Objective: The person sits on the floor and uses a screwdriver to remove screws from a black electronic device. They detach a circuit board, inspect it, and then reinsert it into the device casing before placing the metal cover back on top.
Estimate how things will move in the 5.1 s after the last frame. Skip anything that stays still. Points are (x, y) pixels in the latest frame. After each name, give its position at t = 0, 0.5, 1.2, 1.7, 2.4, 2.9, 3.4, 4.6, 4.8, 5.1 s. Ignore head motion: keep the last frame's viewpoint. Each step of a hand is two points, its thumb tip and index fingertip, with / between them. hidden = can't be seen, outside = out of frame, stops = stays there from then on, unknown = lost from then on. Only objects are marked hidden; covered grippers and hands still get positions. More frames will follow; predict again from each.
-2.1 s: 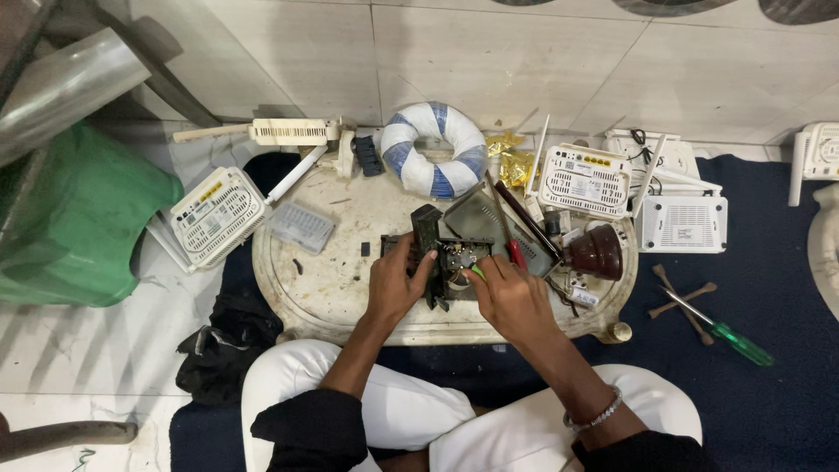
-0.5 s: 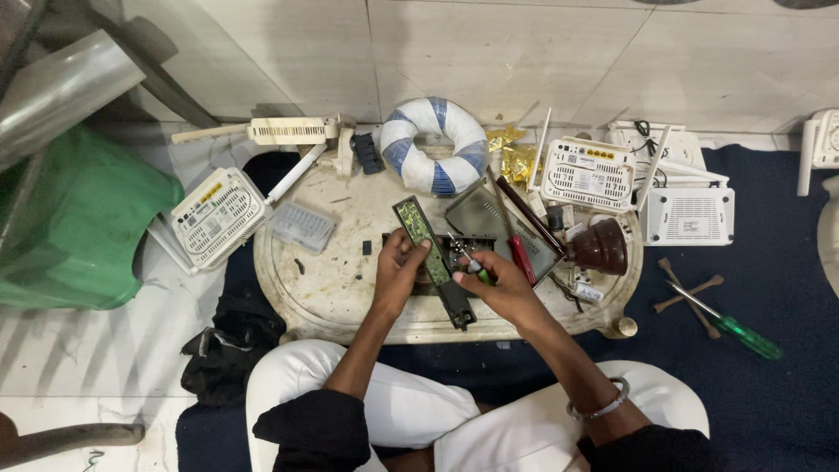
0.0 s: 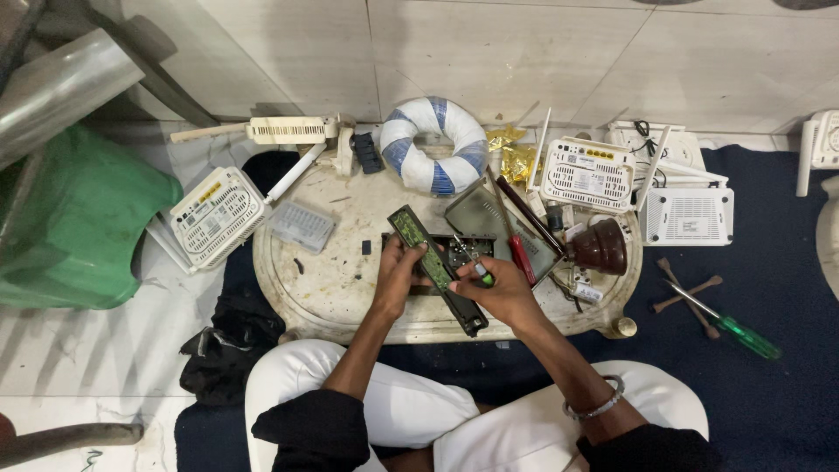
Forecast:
black front panel with green circuit board: (437, 269) (437, 269) (445, 254) (426, 252) (424, 252) (427, 247) (432, 249) (417, 250) (434, 258) (435, 263)
small lime-green screwdriver: (480, 271) (480, 269) (481, 258) (470, 251) (467, 263) (465, 258) hidden (486, 265) (480, 260) (476, 270)
left hand: (423, 245)/(424, 239) (420, 246)/(429, 242) (436, 247)/(432, 229) (431, 244)/(425, 222) (432, 247)/(418, 219) (438, 251)/(418, 219) (441, 259)/(426, 225) (435, 246)/(416, 223) (451, 256)/(435, 230) (449, 254)/(432, 232)
right hand: (452, 287)/(460, 279) (453, 288)/(462, 279) (461, 270)/(463, 264) (473, 264)/(475, 229) (469, 274)/(463, 249) (471, 280)/(465, 250) (470, 276)/(468, 258) (487, 248)/(474, 252) (461, 271)/(465, 269) (450, 292)/(457, 275)

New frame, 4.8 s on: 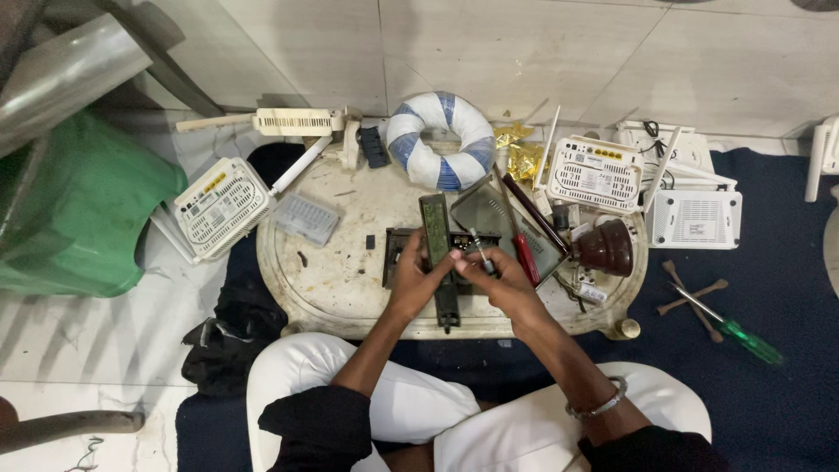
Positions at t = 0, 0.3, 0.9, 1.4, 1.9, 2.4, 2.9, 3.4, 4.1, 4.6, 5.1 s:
black front panel with green circuit board: (439, 257) (439, 262) (447, 247) (416, 224) (410, 211) (422, 211) (410, 211) (411, 205) (419, 200) (468, 211) (459, 250)
small lime-green screwdriver: (485, 260) (481, 269) (489, 263) (470, 294) (480, 310) stops
left hand: (456, 255)/(440, 229) (454, 253)/(438, 230) (444, 250)/(441, 229) (420, 230)/(410, 205) (415, 226)/(401, 203) (450, 258)/(422, 207) (449, 257)/(430, 213) (452, 259)/(434, 212) (447, 249)/(417, 200) (442, 246)/(443, 222) (435, 266)/(433, 214)
right hand: (466, 270)/(470, 268) (455, 291)/(462, 275) (463, 272)/(465, 262) (486, 307)/(468, 290) (454, 300)/(467, 266) (456, 279)/(458, 258) (457, 279)/(457, 256) (458, 278)/(460, 257) (482, 259)/(478, 237) (488, 240)/(513, 219) (527, 231)/(523, 236)

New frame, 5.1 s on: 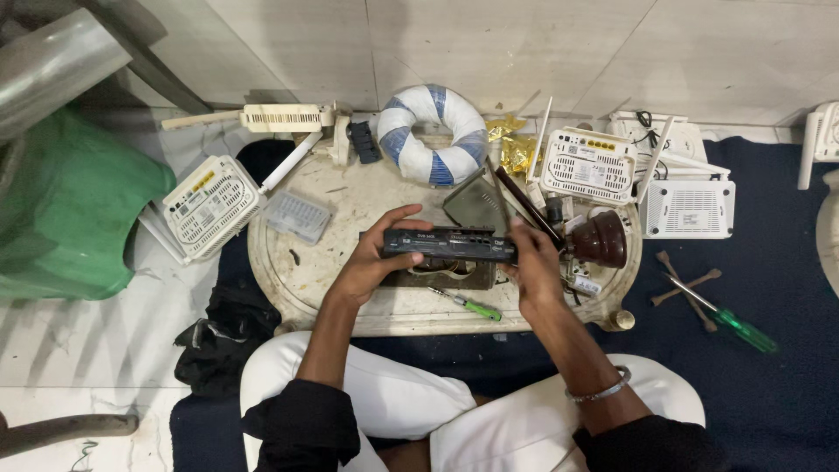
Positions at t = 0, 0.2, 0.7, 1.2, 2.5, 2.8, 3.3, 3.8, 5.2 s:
black front panel with green circuit board: (448, 245) (440, 252) (433, 272) (434, 286) (445, 229) (435, 235) (428, 236) (429, 237) (436, 216)
open black device chassis: (440, 267) (440, 267) (440, 267) (428, 255) (422, 233) (427, 225) (422, 228) stops
left hand: (423, 262)/(421, 209) (411, 245)/(404, 212) (368, 215)/(380, 212) (378, 270)/(370, 269) (371, 220)/(380, 225) (357, 218)/(377, 224) (361, 219)/(379, 230) (371, 215)/(386, 229) (367, 212)/(370, 224)
right hand: (516, 225)/(513, 230) (487, 248)/(488, 242) (475, 291)/(478, 265) (486, 299)/(486, 281) (461, 262)/(481, 242) (457, 263)/(466, 230) (473, 257)/(461, 225) (471, 253)/(477, 218) (487, 224)/(500, 198)

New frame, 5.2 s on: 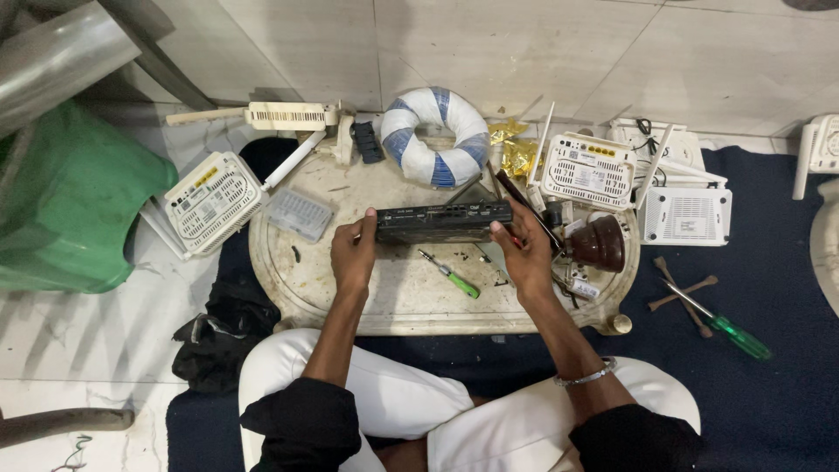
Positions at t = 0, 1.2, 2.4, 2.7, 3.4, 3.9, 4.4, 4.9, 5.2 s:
black front panel with green circuit board: (440, 216) (424, 219) stops
open black device chassis: (438, 233) (423, 241) stops
left hand: (371, 211)/(374, 223) (341, 215)/(361, 220) (346, 215)/(359, 230) (324, 227)/(355, 218) (355, 213)/(362, 219) (353, 213)/(363, 222) (352, 212)/(362, 219) (337, 226)/(355, 219) (349, 226)/(364, 215)
right hand: (492, 226)/(506, 199) (484, 231)/(490, 207) (495, 225)/(487, 213) (498, 223)/(491, 208) stops

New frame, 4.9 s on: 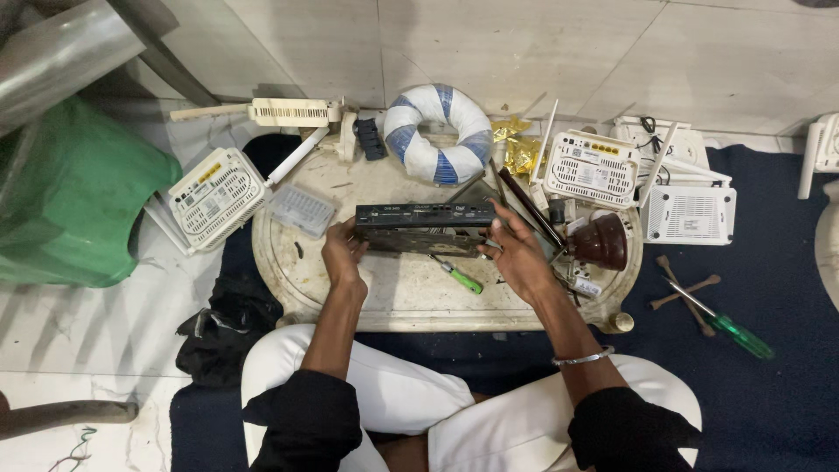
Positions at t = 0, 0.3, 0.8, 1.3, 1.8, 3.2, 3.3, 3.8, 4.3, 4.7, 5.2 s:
left hand: (339, 224)/(356, 218) (351, 225)/(365, 213) (349, 217)/(365, 209) (348, 217)/(364, 210) (352, 219)/(369, 211) (355, 215)/(373, 209) stops

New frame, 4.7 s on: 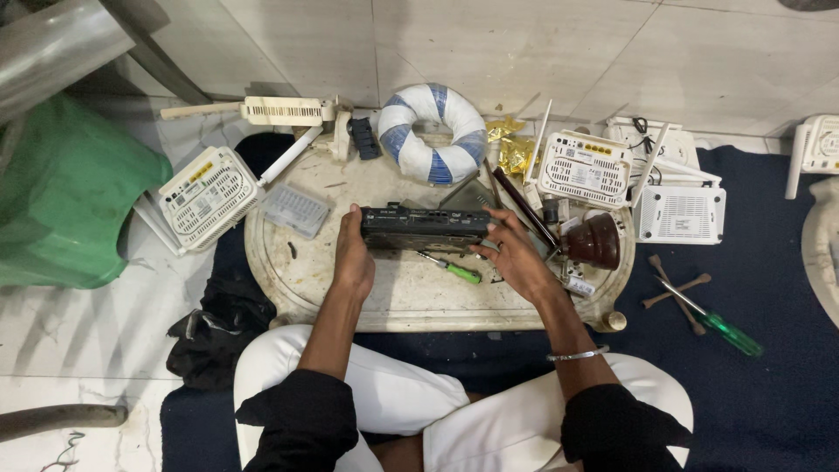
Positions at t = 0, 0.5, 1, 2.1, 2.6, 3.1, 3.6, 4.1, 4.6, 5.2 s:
black front panel with green circuit board: (426, 222) (427, 223) (420, 238) (441, 295) (444, 307) stops
open black device chassis: (423, 241) (423, 242) (420, 233) (437, 244) (435, 247) (434, 253) (439, 237) (430, 233) (432, 236) (436, 227)
grey vented metal cover: (496, 211) (496, 211) (496, 211) (496, 211) (496, 211) (497, 216) (513, 208) (505, 200) (499, 197) (569, 199)
red-handled metal file: (494, 190) (494, 190) (494, 190) (494, 190) (494, 190) (494, 190) (518, 206) hidden hidden (507, 213)
left hand: (353, 208)/(368, 207) (356, 210)/(370, 208) (333, 224)/(351, 208) (406, 251)/(399, 222) (419, 262)/(417, 247) (411, 253)/(398, 238) (408, 263)/(391, 236) (398, 261)/(379, 231) (407, 262)/(390, 232) (413, 265)/(392, 230)
right hand: (490, 225)/(483, 215) (490, 228)/(479, 216) (460, 258)/(471, 231) (484, 312)/(486, 289) (511, 273)/(498, 243) (510, 269)/(505, 261) (519, 250)/(518, 239) (537, 237)/(540, 211) (538, 219)/(542, 215) (592, 239)/(586, 231)

